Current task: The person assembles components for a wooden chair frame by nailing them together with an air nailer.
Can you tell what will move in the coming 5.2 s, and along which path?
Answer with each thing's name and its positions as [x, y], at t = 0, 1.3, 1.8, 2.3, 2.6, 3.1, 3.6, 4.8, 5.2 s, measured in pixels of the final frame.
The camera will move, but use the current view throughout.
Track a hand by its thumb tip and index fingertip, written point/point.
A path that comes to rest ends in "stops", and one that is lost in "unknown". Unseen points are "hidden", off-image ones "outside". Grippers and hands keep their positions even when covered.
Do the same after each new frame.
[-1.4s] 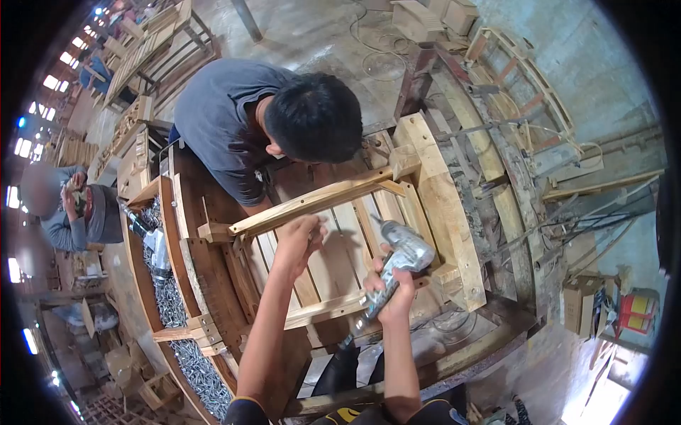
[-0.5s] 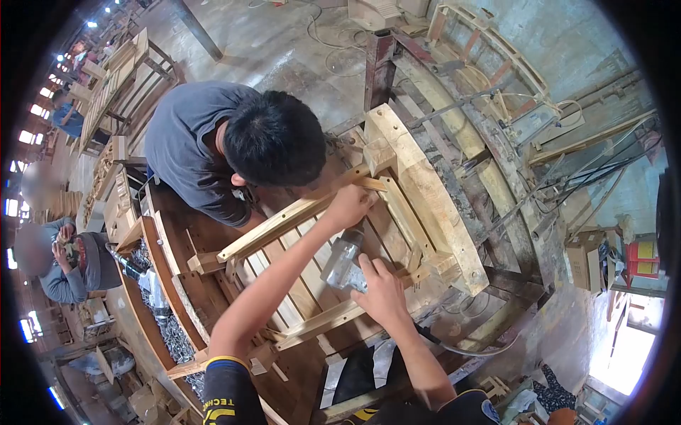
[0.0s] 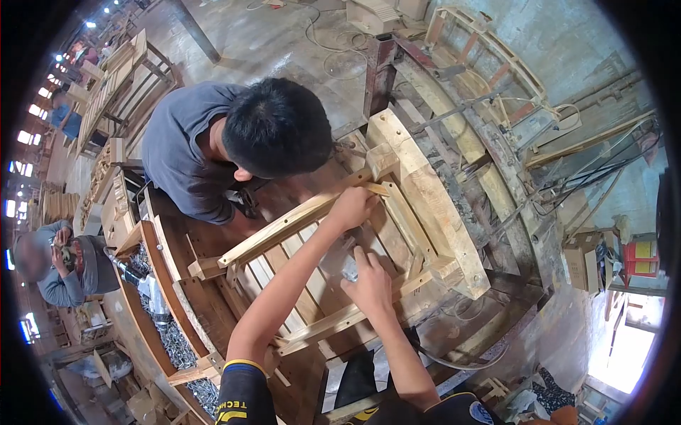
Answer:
silver pneumatic driver gun: [349, 266] [340, 308] [358, 314] [370, 310] [366, 293] [397, 354] [478, 300] [373, 227] [380, 226]
left hand: [375, 200]/[369, 203] [381, 237]/[373, 247] [404, 260]/[395, 264] [403, 261]/[399, 259] [336, 260]/[346, 263] [342, 294]/[354, 291] [411, 269]/[422, 276] [408, 258]/[413, 251] [398, 334]/[406, 332]
right hand: [345, 280]/[359, 247] [352, 339]/[361, 305] [348, 337]/[370, 309] [356, 321]/[382, 297] [356, 318]/[377, 300] [387, 382]/[397, 351] [477, 324]/[476, 312] [383, 231]/[353, 190] [388, 229]/[362, 191]

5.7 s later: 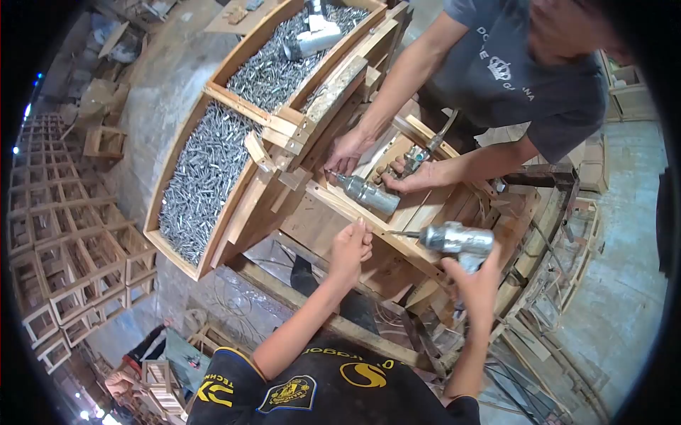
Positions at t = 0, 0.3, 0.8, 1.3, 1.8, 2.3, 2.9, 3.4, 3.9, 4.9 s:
silver pneumatic driver gun: [458, 241] [432, 253] [424, 216] [379, 146] [377, 137] [437, 163] [454, 208] [453, 234] [450, 249] [422, 203]
left hand: [360, 220]/[369, 232] [364, 211]/[370, 225] [357, 192]/[368, 197] [340, 170]/[340, 168] [337, 172]/[348, 173] [361, 178]/[357, 172] [383, 194]/[377, 188] [369, 204]/[374, 193] [373, 208]/[378, 197] [361, 178]/[361, 186]
right hand: [451, 260]/[481, 239] [418, 268]/[451, 255] [413, 229]/[450, 217] [380, 158]/[396, 135] [381, 151]/[396, 127] [431, 177]/[455, 164] [445, 220]/[467, 214] [443, 244]/[467, 242] [439, 260]/[461, 256] [414, 220]/[441, 208]

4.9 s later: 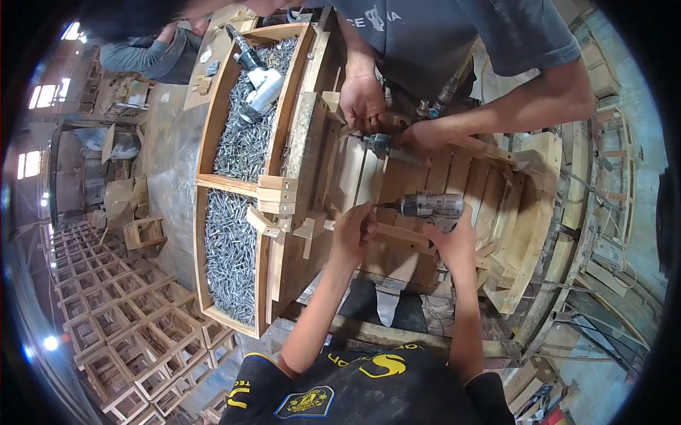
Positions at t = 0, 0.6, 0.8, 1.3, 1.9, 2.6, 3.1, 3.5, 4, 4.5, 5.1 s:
silver pneumatic driver gun: [434, 206] [416, 190] [401, 173] [363, 156] [357, 153] [359, 155] [359, 158] [346, 165] [456, 179] [464, 202] [487, 203]
left hand: [365, 205]/[368, 213] [355, 192]/[363, 196] [352, 197]/[356, 190] [350, 200]/[347, 197] [352, 209]/[355, 200] [345, 215]/[345, 200] [345, 215]/[347, 199] [348, 238]/[354, 232] [343, 194]/[345, 187] [345, 189]/[342, 185] [383, 207]/[389, 202]
right hand: [431, 226]/[456, 203] [411, 207]/[435, 186] [399, 190]/[419, 164] [372, 166]/[373, 132] [367, 163]/[369, 132] [369, 163]/[373, 133] [368, 164]/[369, 132] [357, 166]/[364, 140] [456, 192]/[478, 173] [461, 216]/[483, 210] [479, 225]/[480, 217]

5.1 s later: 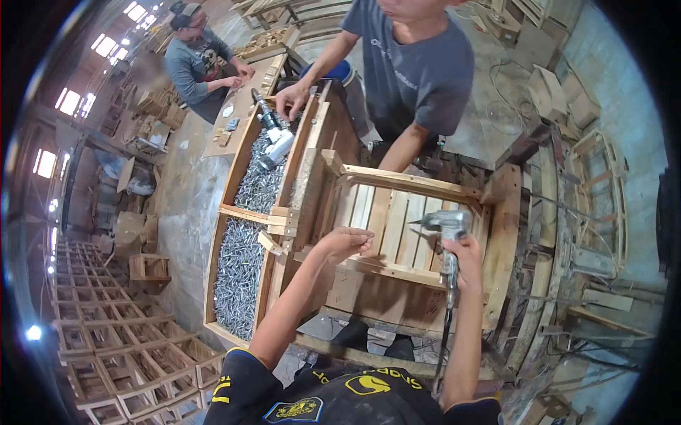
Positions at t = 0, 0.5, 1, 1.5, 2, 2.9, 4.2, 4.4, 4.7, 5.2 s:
silver pneumatic driver gun: [449, 225] [371, 246] [355, 249] [346, 244] [351, 224] [343, 231] [343, 220] [343, 218] [344, 228] [511, 364]
left hand: [365, 236]/[371, 234] [360, 198]/[361, 199] [367, 195]/[364, 200] [354, 193]/[350, 202] [351, 184]/[346, 188] [351, 181]/[343, 184] [336, 243]/[332, 220] [335, 239]/[331, 221] [339, 261]/[338, 250] [349, 273]/[355, 278]
right hand: [443, 243]/[446, 239] [393, 271]/[393, 244] [378, 269]/[373, 248] [368, 259]/[363, 243] [361, 247]/[360, 230] [360, 239]/[359, 226] [354, 229]/[355, 219] [352, 227]/[354, 219] [353, 238]/[355, 231] [492, 377]/[495, 374]

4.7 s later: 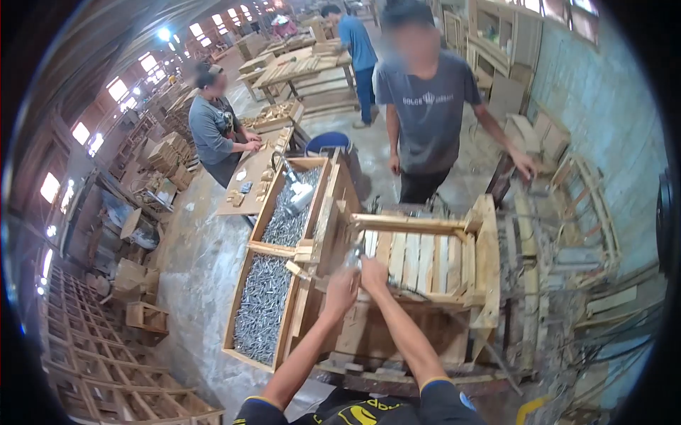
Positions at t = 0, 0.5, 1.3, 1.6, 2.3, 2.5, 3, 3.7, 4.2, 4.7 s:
silver pneumatic driver gun: [356, 260] [518, 331] [530, 327] [547, 328] stops
slatted wooden chair frame: [413, 260] [413, 260] [406, 263] [406, 263] [411, 260] [421, 258] [423, 272] [537, 252] [622, 372] hidden
left hand: [356, 280]/[354, 271] [363, 296]/[367, 305] [361, 282]/[364, 287] [363, 285]/[364, 288] [367, 286]/[370, 290] [369, 287]/[371, 291] [385, 293]/[382, 299] [422, 287]/[431, 269] [565, 345]/[582, 329] [538, 420]/[549, 416]
right hand: [365, 268]/[365, 263] [504, 346]/[506, 346] [531, 332]/[540, 321] [441, 233]/[449, 229] [410, 213]/[414, 216] [417, 215]/[417, 211] [437, 207]/[444, 214] unknown

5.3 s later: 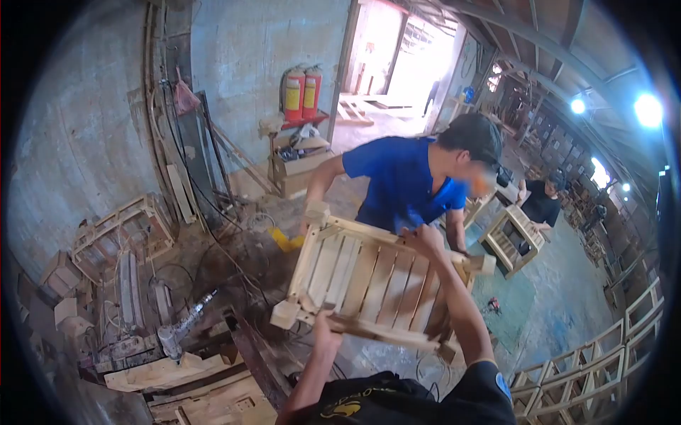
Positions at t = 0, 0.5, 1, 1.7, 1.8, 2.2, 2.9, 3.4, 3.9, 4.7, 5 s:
slatted wooden chair frame: [378, 285] [428, 291] hidden hidden hidden hidden hidden hidden hidden hidden hidden
left hand: [331, 311]/[333, 308] [420, 378]/[424, 384] [300, 370]/[294, 366] outside outside stops
right hand: [403, 230]/[416, 240] [413, 284]/[414, 280] [265, 345]/[262, 343] [251, 416]/[253, 410] [247, 414]/[250, 409] [246, 412]/[249, 407] [242, 411]/[245, 405] stops

